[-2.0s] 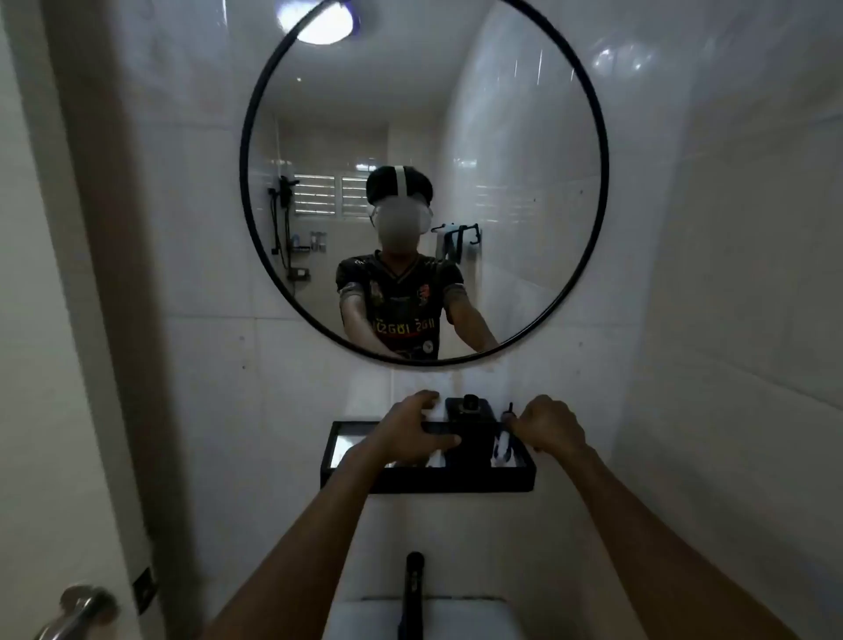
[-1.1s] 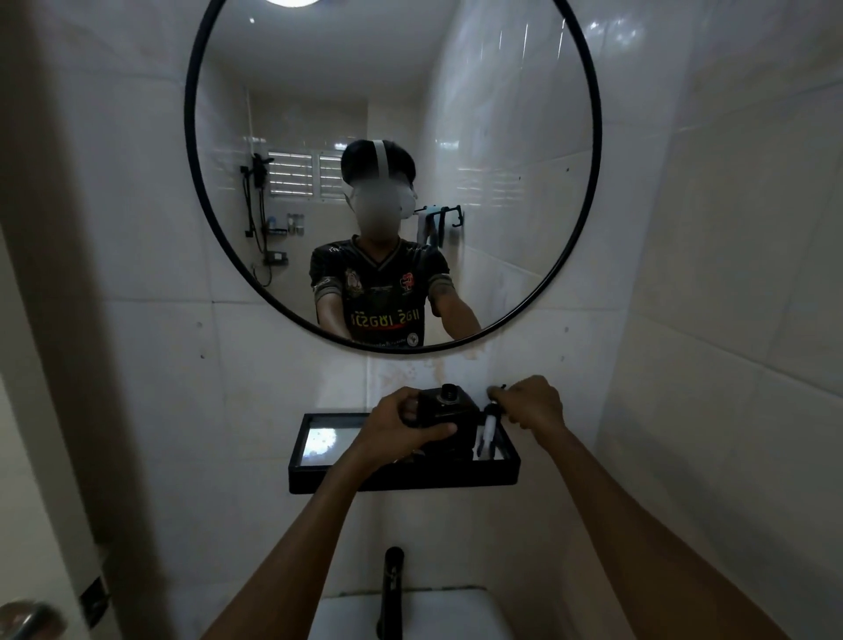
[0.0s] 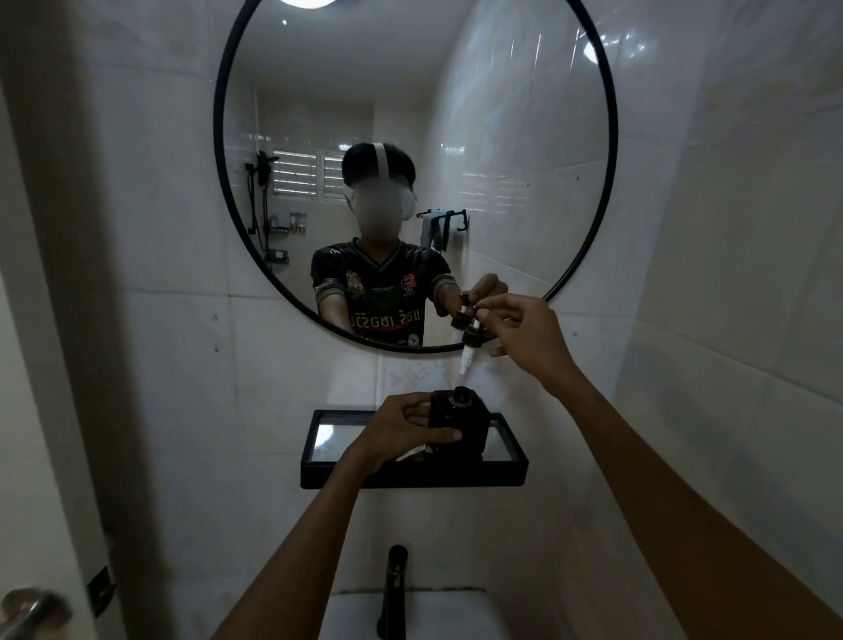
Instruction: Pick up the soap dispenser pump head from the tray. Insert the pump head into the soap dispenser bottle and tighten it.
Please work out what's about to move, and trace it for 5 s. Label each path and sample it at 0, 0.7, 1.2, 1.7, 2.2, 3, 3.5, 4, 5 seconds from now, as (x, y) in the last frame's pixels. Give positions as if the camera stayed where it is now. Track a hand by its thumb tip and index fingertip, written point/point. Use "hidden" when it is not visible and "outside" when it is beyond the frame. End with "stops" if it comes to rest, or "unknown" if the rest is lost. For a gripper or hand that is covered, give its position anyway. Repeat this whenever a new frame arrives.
black pump head with white tube: (473, 337) (469, 361) (463, 380) stops
right hand: (482, 312)/(480, 302) (478, 341)/(467, 330) (472, 368)/(459, 357) (482, 390)/(461, 366) (478, 399)/(461, 367) (473, 398)/(464, 374) (469, 403)/(462, 385) stops

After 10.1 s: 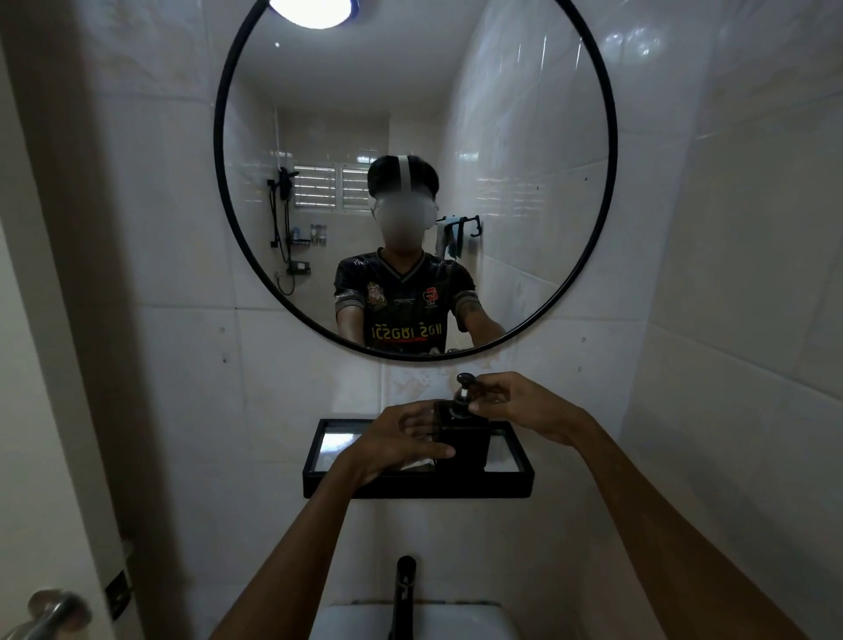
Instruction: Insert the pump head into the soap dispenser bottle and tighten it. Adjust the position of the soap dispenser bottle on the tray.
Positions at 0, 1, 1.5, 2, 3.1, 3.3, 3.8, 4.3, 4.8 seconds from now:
left hand: (448, 459)/(447, 411) (447, 458)/(448, 412) (450, 458)/(448, 411) (452, 459)/(449, 410) (420, 440)/(432, 418) (426, 442)/(443, 411) (441, 467)/(444, 413) stops
right hand: (470, 408)/(458, 394) (470, 407)/(455, 397) (467, 405)/(458, 397) (467, 407)/(459, 395) (483, 417)/(472, 401) (478, 425)/(468, 402) (485, 400)/(474, 385) (466, 381)/(450, 369) (468, 383)/(447, 371)

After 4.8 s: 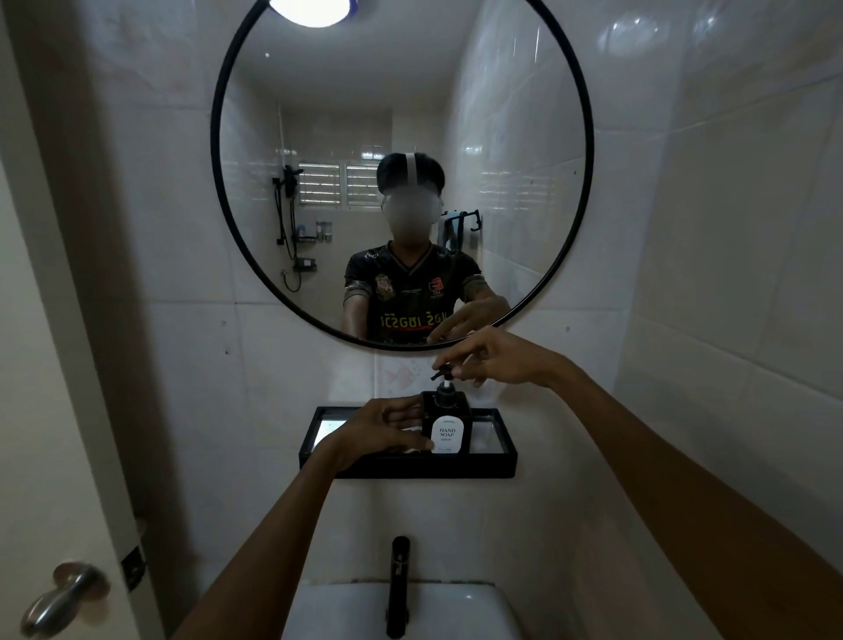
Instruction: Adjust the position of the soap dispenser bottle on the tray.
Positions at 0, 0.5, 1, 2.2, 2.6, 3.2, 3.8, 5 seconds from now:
black pump head with white tube: (447, 381) (446, 383) (447, 383) (447, 384) (445, 380) (445, 379) (468, 380) (484, 380)
black hand soap bottle: (447, 425) (446, 425) (446, 425) (446, 425) (444, 425) (444, 424) (468, 425) (485, 424)
left hand: (427, 450)/(432, 403) (426, 450)/(430, 403) (426, 450)/(429, 404) (425, 450)/(427, 403) (425, 451)/(426, 403) (424, 430)/(421, 392) (451, 429)/(445, 395) (470, 434)/(462, 398)
right hand: (453, 370)/(434, 360) (456, 371)/(436, 370) (458, 369)/(442, 372) (455, 375)/(443, 376) (471, 390)/(458, 371) (469, 426)/(460, 392) (494, 423)/(484, 398) (509, 423)/(499, 395)

